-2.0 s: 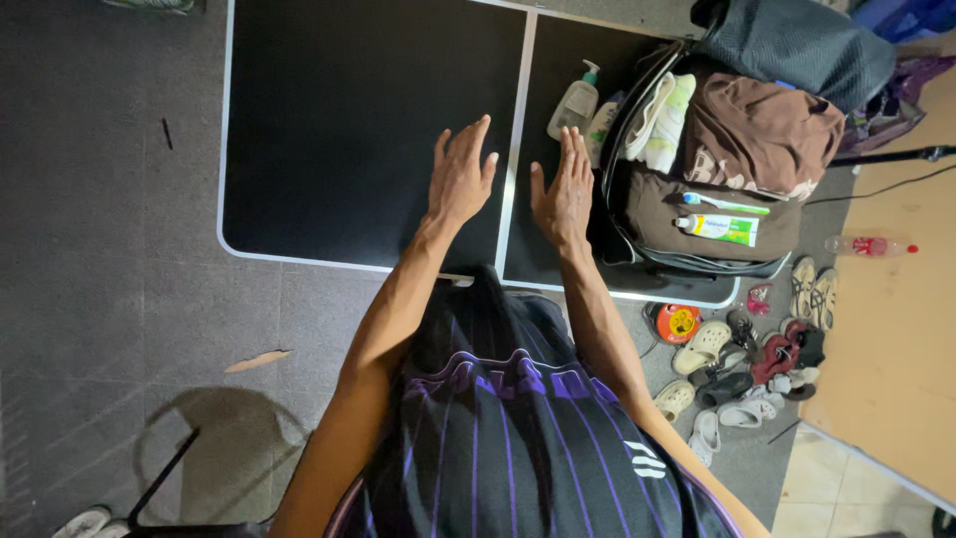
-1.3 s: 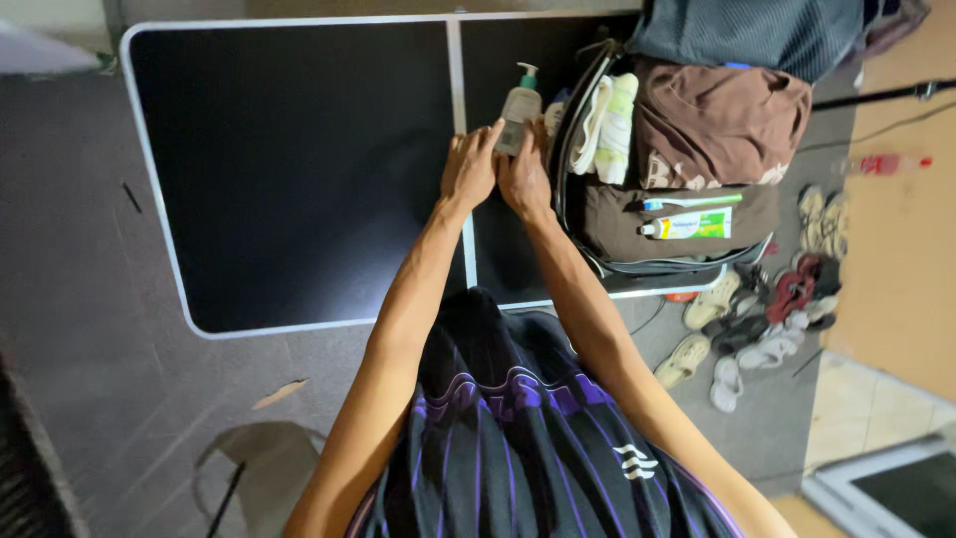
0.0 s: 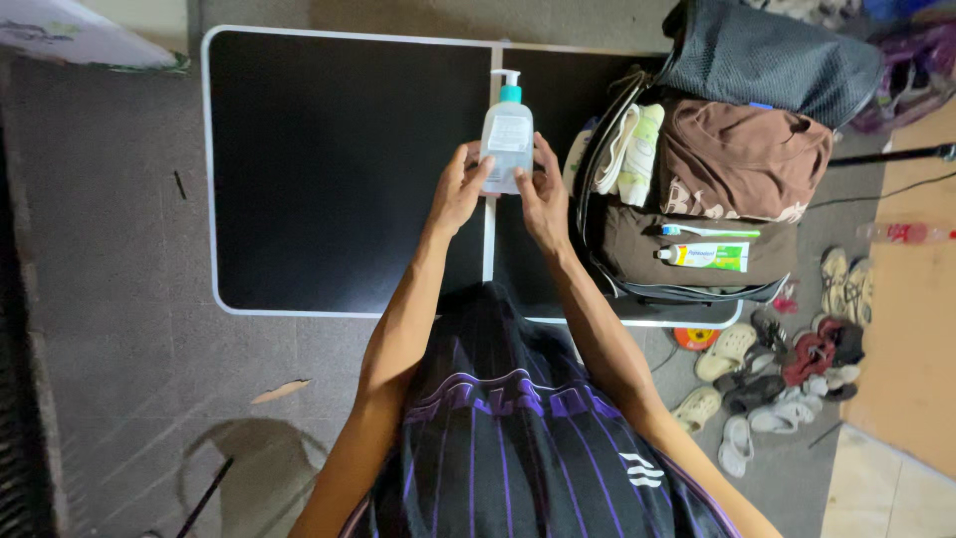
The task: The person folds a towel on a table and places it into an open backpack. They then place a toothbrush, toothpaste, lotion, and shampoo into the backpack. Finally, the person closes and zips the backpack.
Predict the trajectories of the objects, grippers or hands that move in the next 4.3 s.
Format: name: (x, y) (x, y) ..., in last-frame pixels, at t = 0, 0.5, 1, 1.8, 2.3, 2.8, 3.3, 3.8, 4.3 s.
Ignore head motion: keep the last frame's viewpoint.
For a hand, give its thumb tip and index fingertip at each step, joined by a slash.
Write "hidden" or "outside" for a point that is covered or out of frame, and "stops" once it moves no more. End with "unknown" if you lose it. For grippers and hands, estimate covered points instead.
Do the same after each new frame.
Cetaphil pump bottle: (506, 140) (507, 152) (502, 157) (521, 168) (498, 190) (499, 192) (498, 195) (479, 187) (459, 210)
left hand: (491, 161)/(490, 147) (483, 171)/(486, 148) (463, 174)/(483, 152) (504, 197)/(509, 171) (475, 182)/(476, 143) (467, 180)/(480, 150) (473, 187)/(478, 164) (453, 166)/(470, 141) (420, 186)/(510, 170)
right hand: (517, 172)/(537, 135) (518, 188)/(545, 139) (515, 193)/(546, 144) (552, 182)/(520, 156) (546, 186)/(523, 156) (537, 198)/(528, 160) (535, 196)/(523, 163) (495, 236)/(518, 176) (459, 266)/(472, 223)

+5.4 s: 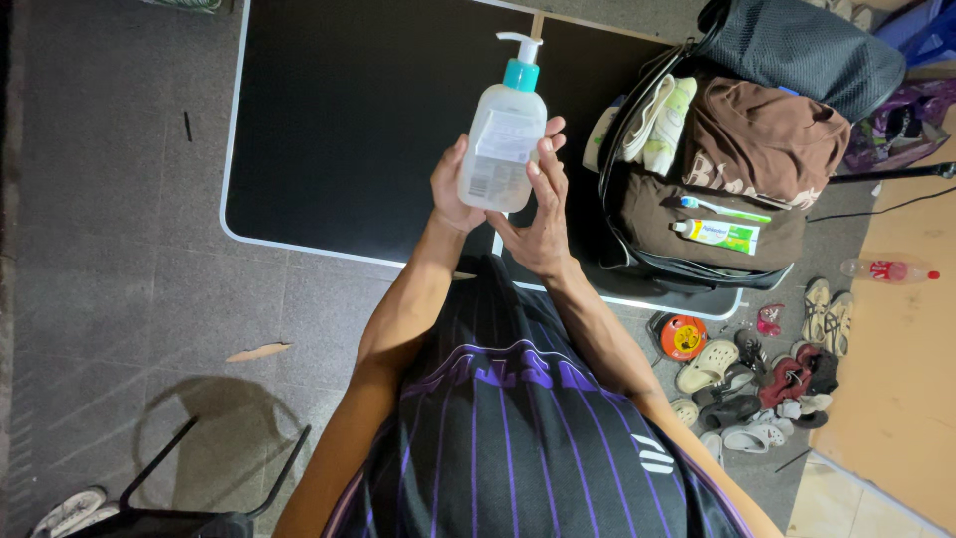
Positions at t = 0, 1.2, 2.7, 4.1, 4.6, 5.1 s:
Cetaphil pump bottle: (502, 139) (529, 137) (568, 121) (529, 137) (530, 125) (504, 136)
left hand: (456, 140)/(536, 110) (507, 140)/(499, 98) (550, 195)/(539, 127) (504, 169)/(508, 136) (489, 137)/(497, 96) (479, 143)/(514, 131)
right hand: (491, 207)/(533, 166) (544, 162)/(549, 122) (555, 170)/(606, 120) (536, 173)/(538, 143) (530, 184)/(543, 143) (498, 191)/(525, 140)

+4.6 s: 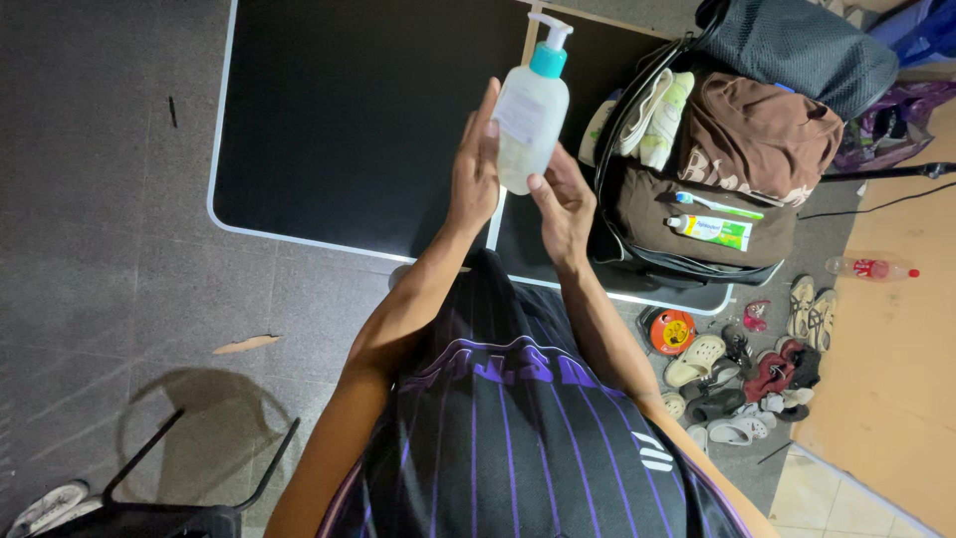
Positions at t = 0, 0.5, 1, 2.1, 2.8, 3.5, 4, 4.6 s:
Cetaphil pump bottle: (530, 118) (503, 130) (493, 130) (667, 151) (798, 118) (758, 125) stops
left hand: (489, 130)/(498, 88) (478, 135)/(514, 124) (466, 128)/(494, 127) (625, 141)/(617, 127) (732, 107)/(715, 97) (695, 117)/(684, 112) (705, 135)/(693, 101) (696, 131)/(690, 92)
right hand: (530, 178)/(543, 137) (497, 185)/(525, 134) (503, 173)/(536, 122) (657, 178)/(674, 146) (768, 141)/(783, 113) (734, 144)/(760, 115) (730, 152)/(757, 124) (715, 143)/(754, 110)

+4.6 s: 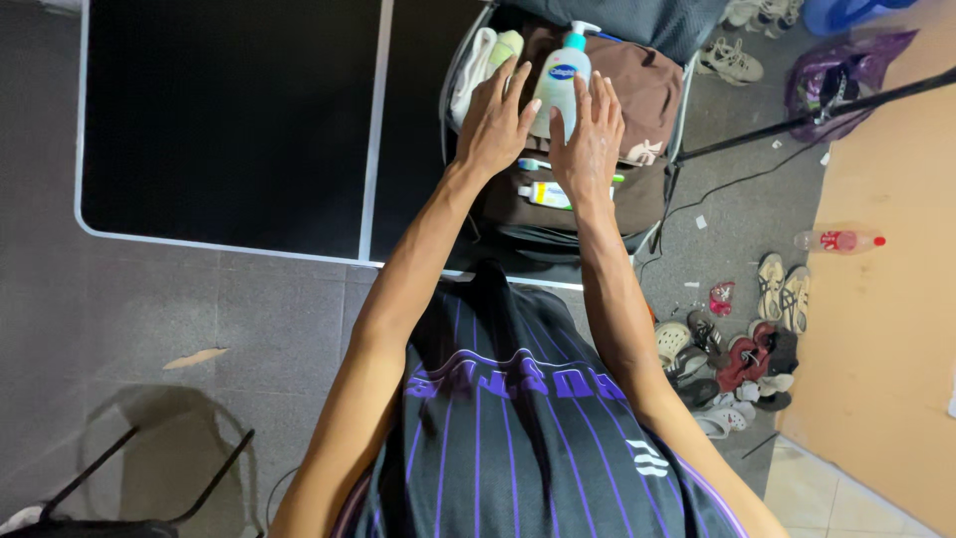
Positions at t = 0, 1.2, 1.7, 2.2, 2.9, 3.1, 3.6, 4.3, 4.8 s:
Cetaphil pump bottle: (560, 88) (503, 108) stops
white shampoo bottle with blue cap: (402, 100) (402, 100) (402, 100) (399, 108) (343, 104) (309, 73) (216, 1) (210, 25) (208, 22)
left hand: (536, 103)/(523, 64) (356, 124)/(357, 90) (383, 159)/(401, 136) (382, 161)/(387, 136) (366, 137)/(392, 139) (342, 108)/(382, 109) (279, 24)/(355, 16) (268, 23)/(348, 17) (268, 37)/(324, 10)
right hand: (554, 113)/(581, 75) (370, 142)/(395, 106) (393, 167)/(422, 141) (418, 155)/(442, 136) (364, 162)/(402, 137) (349, 149)/(390, 119) (314, 105)/(360, 62) (305, 114)/(356, 69) (316, 110)/(355, 63)

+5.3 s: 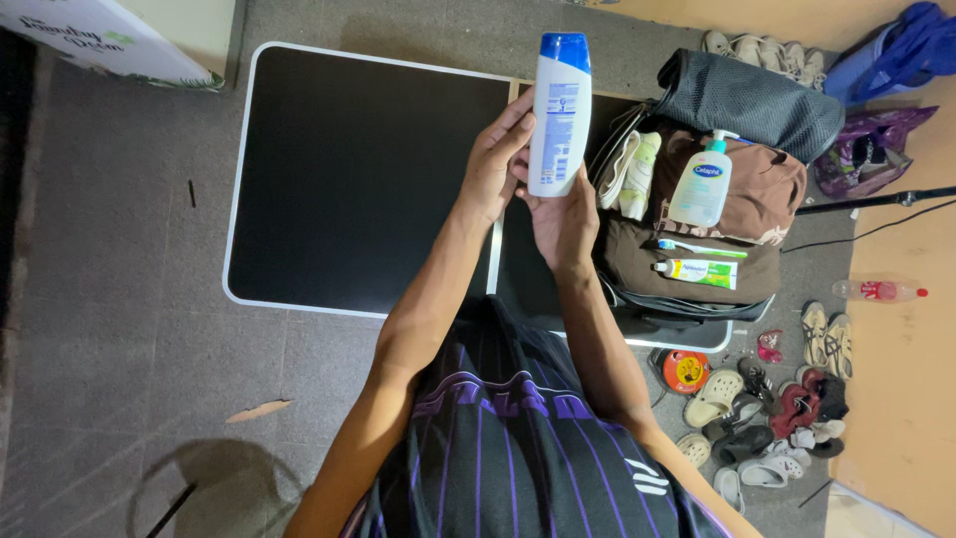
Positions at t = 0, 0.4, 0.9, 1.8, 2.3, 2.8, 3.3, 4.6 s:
white shampoo bottle with blue cap: (559, 115) (565, 119) (591, 128) (584, 135) (575, 141) (590, 133) (610, 126) (578, 144)
left hand: (528, 121)/(543, 90) (542, 127)/(551, 89) (568, 132)/(577, 95) (538, 131)/(585, 105) (557, 122)/(595, 108) (571, 129)/(600, 95) (573, 129)/(561, 59) (533, 116)/(594, 105)
right hand: (583, 170)/(553, 139) (586, 173)/(552, 148) (606, 182)/(570, 161) (546, 206)/(602, 160) (542, 212)/(549, 185) (589, 207)/(556, 192) (613, 196)/(593, 162) (528, 225)/(602, 194)

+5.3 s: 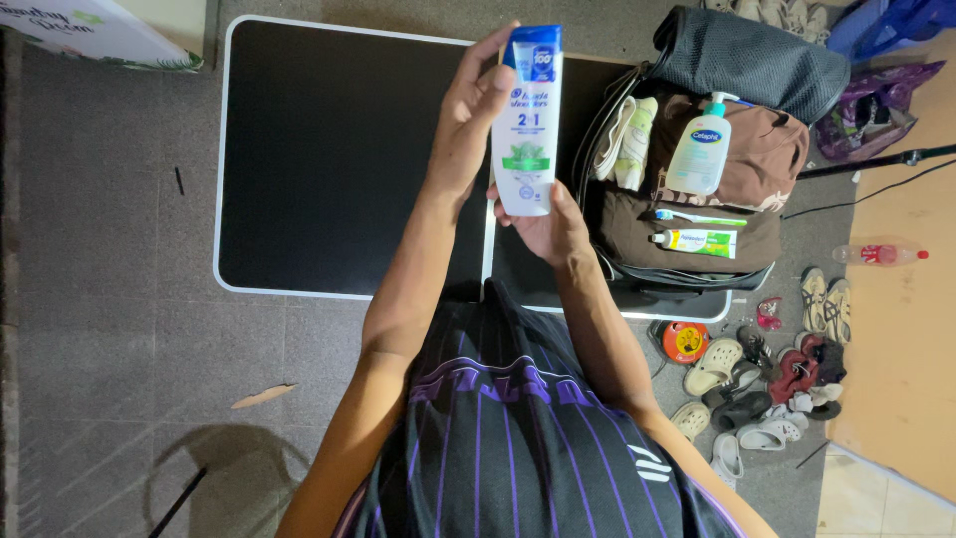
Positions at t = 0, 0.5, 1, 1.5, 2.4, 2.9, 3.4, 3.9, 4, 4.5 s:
white shampoo bottle with blue cap: (527, 121) (516, 153) (496, 137) (505, 126) (686, 135) (805, 144) (737, 143) (729, 153) (727, 155) (748, 155)
left hand: (510, 94)/(514, 32) (509, 85)/(528, 85) (469, 84)/(490, 53) (491, 88)/(491, 42) (668, 149)/(662, 104) (790, 154)/(785, 116) (721, 157)/(727, 127) (718, 172)/(719, 141) (715, 173)/(716, 140) (724, 152)/(736, 126)
right hand: (561, 184)/(506, 169) (566, 197)/(491, 180) (545, 184)/(481, 187) (532, 164)/(503, 146) (673, 168)/(723, 122) (794, 172)/(837, 133) (737, 164)/(765, 136) (733, 173)/(742, 146) (730, 176)/(740, 147) (761, 158)/(772, 136)

